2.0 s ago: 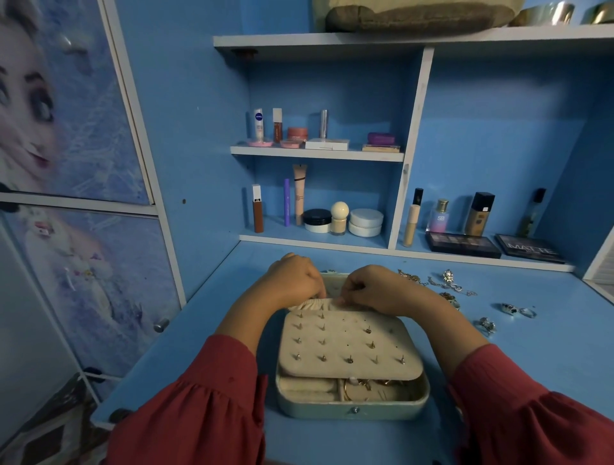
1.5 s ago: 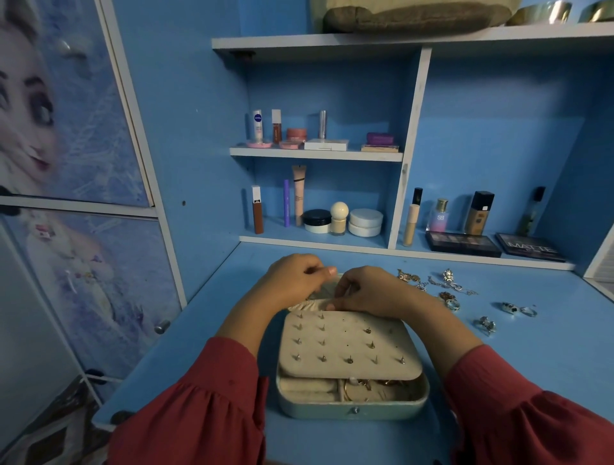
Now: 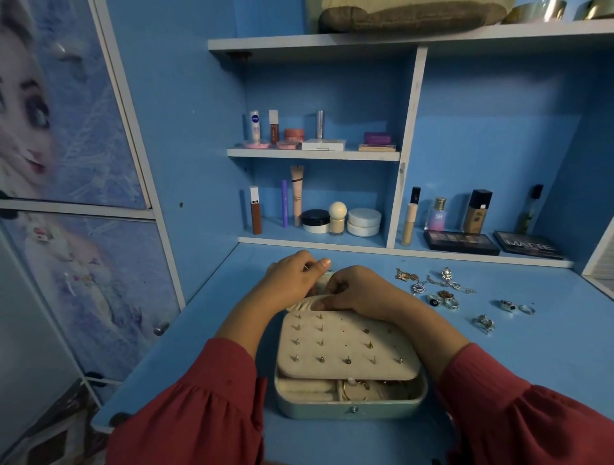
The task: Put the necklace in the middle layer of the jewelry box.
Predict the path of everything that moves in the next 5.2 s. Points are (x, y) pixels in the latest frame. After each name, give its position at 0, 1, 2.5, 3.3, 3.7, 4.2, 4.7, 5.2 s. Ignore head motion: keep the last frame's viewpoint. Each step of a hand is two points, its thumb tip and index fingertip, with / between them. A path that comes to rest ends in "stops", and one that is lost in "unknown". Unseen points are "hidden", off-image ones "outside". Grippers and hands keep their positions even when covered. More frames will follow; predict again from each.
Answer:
silver necklace with ring pendant: (417, 288) (417, 288) (417, 288) (417, 288) (417, 288) (417, 289) (418, 285) (361, 262)
left hand: (327, 259)/(318, 273) (319, 253)/(305, 292) (333, 265)/(306, 295) (319, 283)/(321, 289) (317, 267)/(321, 266) (316, 268)/(321, 266) (316, 266)/(320, 263) (333, 263)/(333, 256)
right hand: (313, 304)/(325, 302) (311, 301)/(322, 302) (314, 295)/(315, 291) (333, 281)/(335, 282) (415, 257)/(409, 264) (429, 276)/(424, 280) (413, 258)/(408, 248) (357, 251)/(366, 238)

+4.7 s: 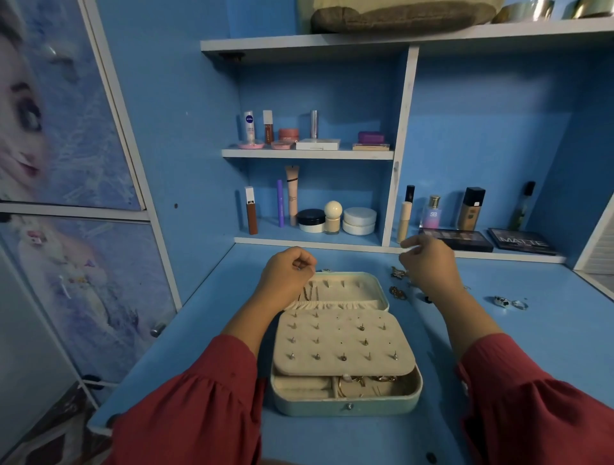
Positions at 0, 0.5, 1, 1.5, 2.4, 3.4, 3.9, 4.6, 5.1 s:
silver necklace with ring pendant: (412, 282) (355, 261) (334, 263) (320, 256) (315, 262) (349, 279) (336, 278) (330, 273) (332, 283)
left hand: (312, 265)/(316, 263) (328, 262)/(328, 255) (329, 266)/(328, 263) (300, 236)/(302, 240) (266, 231)/(267, 232) (325, 288)/(325, 281) (325, 286)/(335, 287) (323, 269)/(325, 265) (324, 267)/(334, 272)
right hand: (407, 255)/(403, 246) (352, 250)/(361, 236) (333, 251)/(336, 246) (345, 258)/(345, 260) (377, 243)/(379, 251) (379, 223)/(371, 225) (337, 256)/(337, 259) (342, 269)/(339, 267) (347, 278)/(329, 276)

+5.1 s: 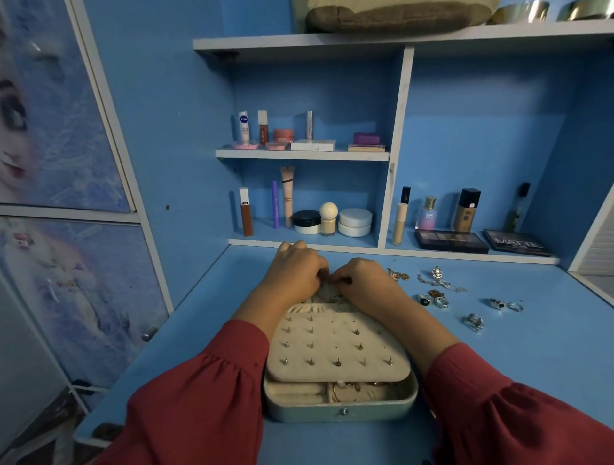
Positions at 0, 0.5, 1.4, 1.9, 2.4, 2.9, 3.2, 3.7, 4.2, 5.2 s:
left hand: (319, 269)/(330, 274) (316, 274)/(319, 283) (314, 268)/(328, 271) (319, 280)/(331, 284) (324, 296)/(332, 293) (332, 299)/(336, 296) (316, 286)/(327, 289) (325, 284)/(327, 292) (318, 284)/(327, 290) (323, 294)/(325, 298)
right hand: (342, 280)/(325, 278) (337, 280)/(321, 280) (339, 280)/(324, 279) (338, 283)/(332, 291) (333, 306)/(340, 305) (340, 297)/(340, 298) (340, 298)/(341, 297) (329, 303)/(337, 302) stops

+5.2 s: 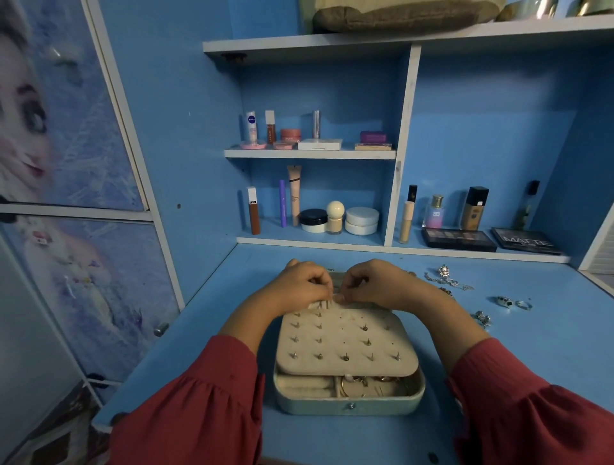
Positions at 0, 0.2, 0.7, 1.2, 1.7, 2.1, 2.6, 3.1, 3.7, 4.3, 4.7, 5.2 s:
mint green jewelry box: (347, 343) (347, 343) (347, 343) (347, 343) (347, 343) (347, 343) (347, 343) (347, 343) (347, 343) (347, 343) (348, 337) (344, 331)
left hand: (330, 291)/(332, 295) (330, 294)/(326, 303) (328, 289)/(319, 299) (313, 264)/(318, 272) (314, 275)/(328, 284) (315, 282)/(327, 291) (317, 282)/(326, 293) (331, 291)/(334, 291) (335, 297)/(338, 286) (333, 297)/(332, 299) (329, 296)/(324, 298) (326, 286)/(325, 291)
right hand: (332, 298)/(341, 296) (334, 296)/(339, 296) (335, 293)/(342, 296) (332, 298)/(339, 291) (333, 297)/(330, 290) (334, 297)/(331, 296) (334, 299)/(336, 293) (331, 300)/(341, 292) (338, 301)/(338, 289) (340, 297)/(346, 298) (337, 288)/(344, 292) (346, 274)/(347, 280)

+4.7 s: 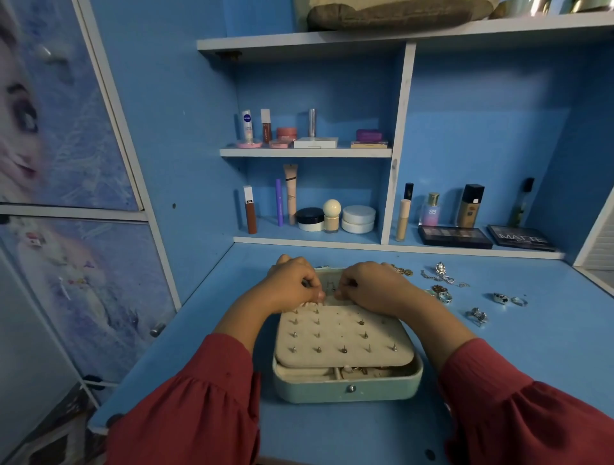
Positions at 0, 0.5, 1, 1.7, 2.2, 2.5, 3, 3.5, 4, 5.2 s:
fine silver necklace with small pendant: (448, 280) (448, 280) (440, 266) (429, 247) (347, 259) (336, 257) (336, 257) (327, 253) (326, 244) (357, 265)
left hand: (326, 295)/(321, 297) (323, 285)/(322, 289) (320, 266)/(323, 265) (317, 264)/(321, 261) (331, 266)/(334, 252) (328, 263)/(330, 262) (309, 244)/(312, 247) (286, 233)/(288, 234) (272, 236)/(275, 236) (339, 284)/(355, 276)
right hand: (334, 287)/(341, 290) (343, 272)/(344, 278) (439, 269)/(440, 268) (442, 222)/(435, 223) (360, 240)/(354, 243) (351, 244)/(347, 247) (367, 239)/(366, 248) (357, 253)/(356, 259) (377, 229)/(379, 244) (356, 240)/(360, 243)

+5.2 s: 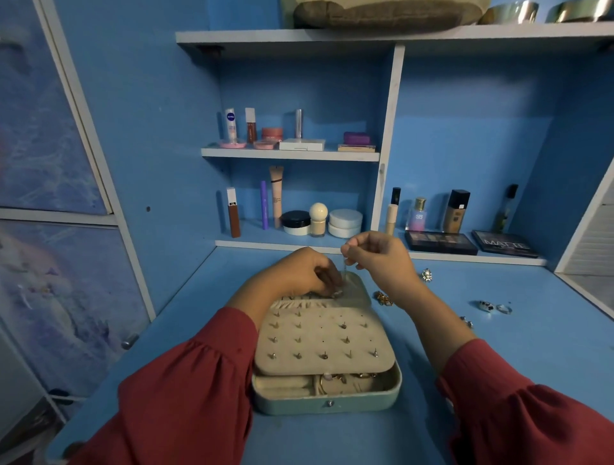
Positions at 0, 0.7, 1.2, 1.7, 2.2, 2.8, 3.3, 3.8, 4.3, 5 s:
fine silver necklace with small pendant: (343, 274) (333, 272) (330, 281) (331, 284) (336, 289) hidden hidden hidden hidden hidden
left hand: (325, 292)/(341, 284) (320, 268)/(325, 264) (315, 266)/(329, 270) (317, 270)/(326, 273) (326, 282)/(336, 286) (322, 293)/(335, 294) (328, 293)/(338, 293) (326, 292)/(315, 302) (323, 276)/(328, 285) (316, 274)/(327, 278)
right hand: (343, 246)/(346, 250) (345, 268)/(338, 267) (343, 275)/(326, 273) (341, 274)/(325, 270) (347, 281)/(332, 282) (341, 298)/(346, 295) (354, 291)/(349, 297) (349, 291)/(335, 294) (333, 290)/(336, 295) (324, 292)/(325, 292)

